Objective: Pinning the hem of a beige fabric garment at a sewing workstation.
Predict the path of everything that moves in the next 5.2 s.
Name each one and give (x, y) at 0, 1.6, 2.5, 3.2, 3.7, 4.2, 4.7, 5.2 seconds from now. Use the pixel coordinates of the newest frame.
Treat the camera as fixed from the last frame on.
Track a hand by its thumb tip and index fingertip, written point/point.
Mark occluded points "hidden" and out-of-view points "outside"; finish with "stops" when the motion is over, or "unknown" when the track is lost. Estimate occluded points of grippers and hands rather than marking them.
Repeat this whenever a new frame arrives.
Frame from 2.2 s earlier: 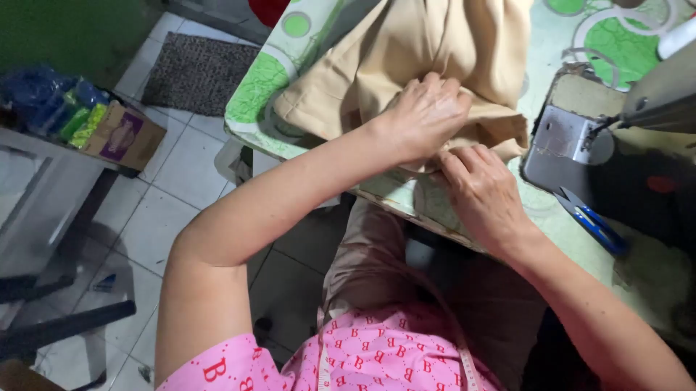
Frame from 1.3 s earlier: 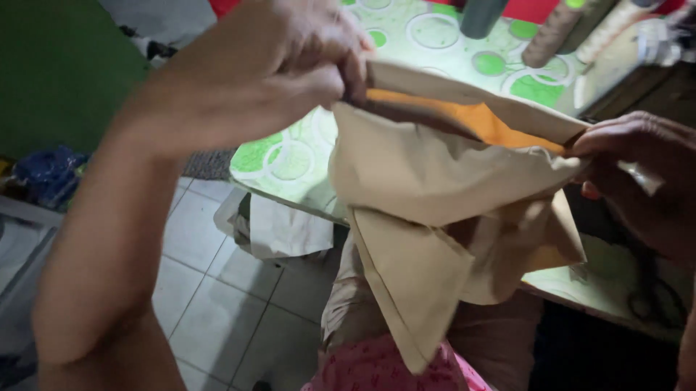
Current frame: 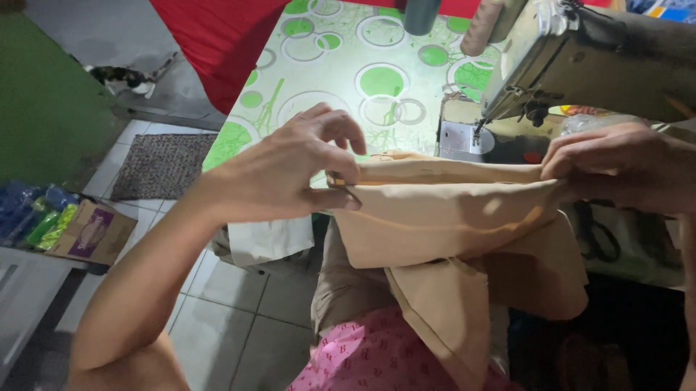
beige fabric shorts: (451, 239) (399, 130) (373, 179) (373, 193) (377, 192) (377, 189) (381, 193) (386, 185)
left hand: (354, 210)/(349, 198) outside (397, 160)/(386, 146) (384, 172)/(389, 169) (377, 179)/(372, 179) (350, 174)/(349, 159) (340, 182)/(334, 178) (318, 154)/(308, 142)
right hand: (562, 189)/(549, 197) (516, 64)/(498, 78) (418, 146)/(420, 153) (408, 168)/(421, 172) (408, 179)/(412, 179) (416, 169)/(418, 178) (425, 180)/(425, 190) (439, 176)/(436, 177)

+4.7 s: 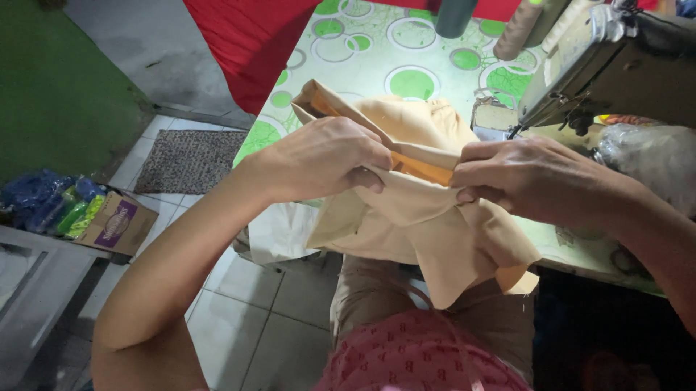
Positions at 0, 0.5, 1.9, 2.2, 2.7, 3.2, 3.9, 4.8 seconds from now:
beige fabric shorts: (419, 201) (424, 193) (335, 39) (385, 104) (385, 105) (389, 117) (390, 132) (388, 106)
left hand: (377, 188)/(371, 183) (354, 159)/(345, 147) (284, 41)/(294, 48) (329, 123)/(327, 129) (420, 169)/(420, 168) (426, 182)/(422, 189) (423, 198)/(423, 200) (419, 163)/(419, 178)
right hand: (466, 190)/(465, 199) (482, 186)/(478, 187) (414, 37)/(393, 12) (433, 178)/(427, 181) (433, 178)/(434, 184) (442, 183)/(441, 190) (452, 209)/(450, 210) (453, 147)/(449, 132)

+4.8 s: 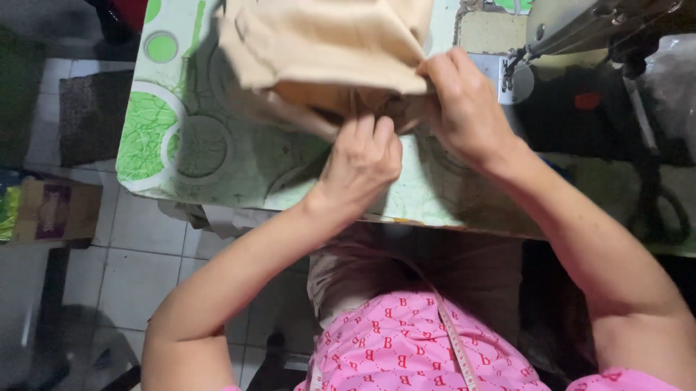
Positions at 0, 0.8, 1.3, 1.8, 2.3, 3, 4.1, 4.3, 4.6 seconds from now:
beige fabric shorts: (326, 49) (350, 68) (344, 59) (345, 66) (332, 82) (314, 131) (307, 115) (305, 111) (301, 115)
left hand: (384, 138)/(386, 160) (405, 153)/(412, 159) (406, 150)/(409, 163) (390, 163)/(388, 179) (393, 174)/(395, 178) (412, 210)/(409, 188) (412, 139)/(381, 139) (404, 123)/(404, 113) (412, 124)/(399, 124)
right hand: (432, 101)/(425, 79) (447, 139)/(427, 132) (436, 137)/(427, 132) (437, 138)/(431, 138) (438, 134)/(436, 138) (432, 142)/(434, 145) (413, 165)/(423, 130) stops

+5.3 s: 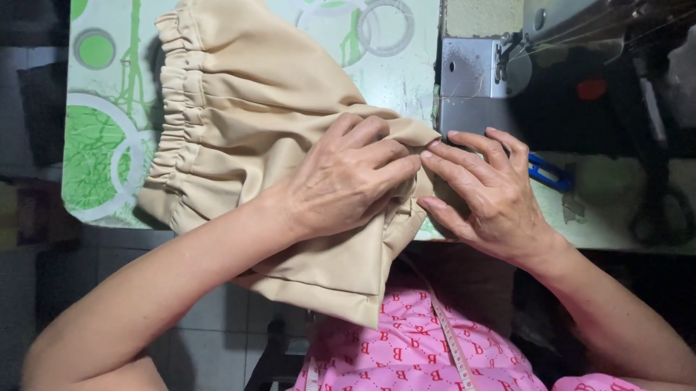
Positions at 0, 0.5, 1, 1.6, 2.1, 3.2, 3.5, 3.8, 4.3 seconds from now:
beige fabric shorts: (283, 147) (286, 147) (287, 147) (288, 147) (284, 148) (276, 158) stops
left hand: (413, 174)/(407, 169) (408, 167)/(408, 166) (411, 172)/(404, 169) (410, 171)/(408, 168) (408, 177)/(406, 172) (400, 173)/(395, 177) (408, 184)/(410, 180) (409, 175)/(409, 167) (401, 174)/(402, 163)
right hand: (419, 199)/(424, 159) (420, 196)/(429, 163) (419, 194)/(429, 162) (422, 197)/(433, 169) (425, 199)/(433, 170) (449, 153)/(419, 151) (444, 149)/(425, 156) (446, 151)/(437, 157) (456, 158)/(436, 153)

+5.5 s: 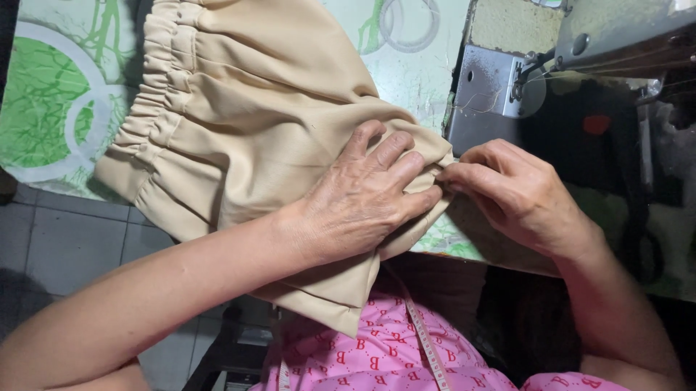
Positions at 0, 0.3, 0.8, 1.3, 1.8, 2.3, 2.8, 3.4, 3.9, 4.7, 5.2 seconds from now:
left hand: (411, 191)/(432, 185) (420, 178)/(417, 179) (419, 179)/(412, 182) (430, 184)/(440, 177) (410, 192)/(426, 184) (423, 185)/(427, 178) (427, 196)/(441, 178) (430, 203)/(441, 183) (431, 202)/(445, 185) (432, 199)/(431, 190) (400, 196)/(432, 178)
right hand: (459, 178)/(441, 173) (458, 179)/(450, 179) (461, 184)/(460, 176) (450, 175)/(457, 167) (455, 173)/(445, 161) (450, 184)/(447, 164) (454, 180)/(443, 167) (457, 177)/(461, 173) (458, 178)/(463, 175) (466, 177)/(455, 177) (475, 173)/(448, 171)

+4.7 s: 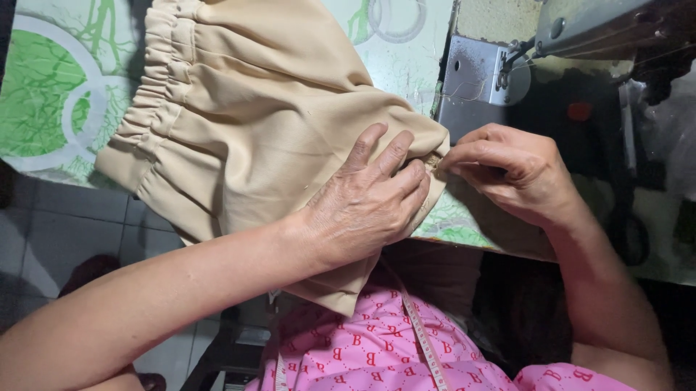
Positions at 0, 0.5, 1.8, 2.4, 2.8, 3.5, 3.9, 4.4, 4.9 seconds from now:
beige fabric shorts: (277, 136) (278, 132) (266, 83) (301, 81) (303, 93) (306, 101) stops
left hand: (421, 187)/(420, 178) (390, 185)/(421, 167) (335, 189)/(340, 198) (387, 185)/(379, 190) (395, 192)/(388, 206) (391, 214)/(398, 197) (393, 200)/(399, 185) (392, 202)/(403, 177) (390, 204)/(402, 184)
right hand: (453, 167)/(443, 166) (462, 162)/(436, 160) (438, 145)/(420, 144) (414, 173)/(407, 157) (427, 183)/(413, 181) (432, 207)/(416, 195) (428, 202)/(416, 190) (424, 204)/(416, 193) (434, 208)/(416, 198)

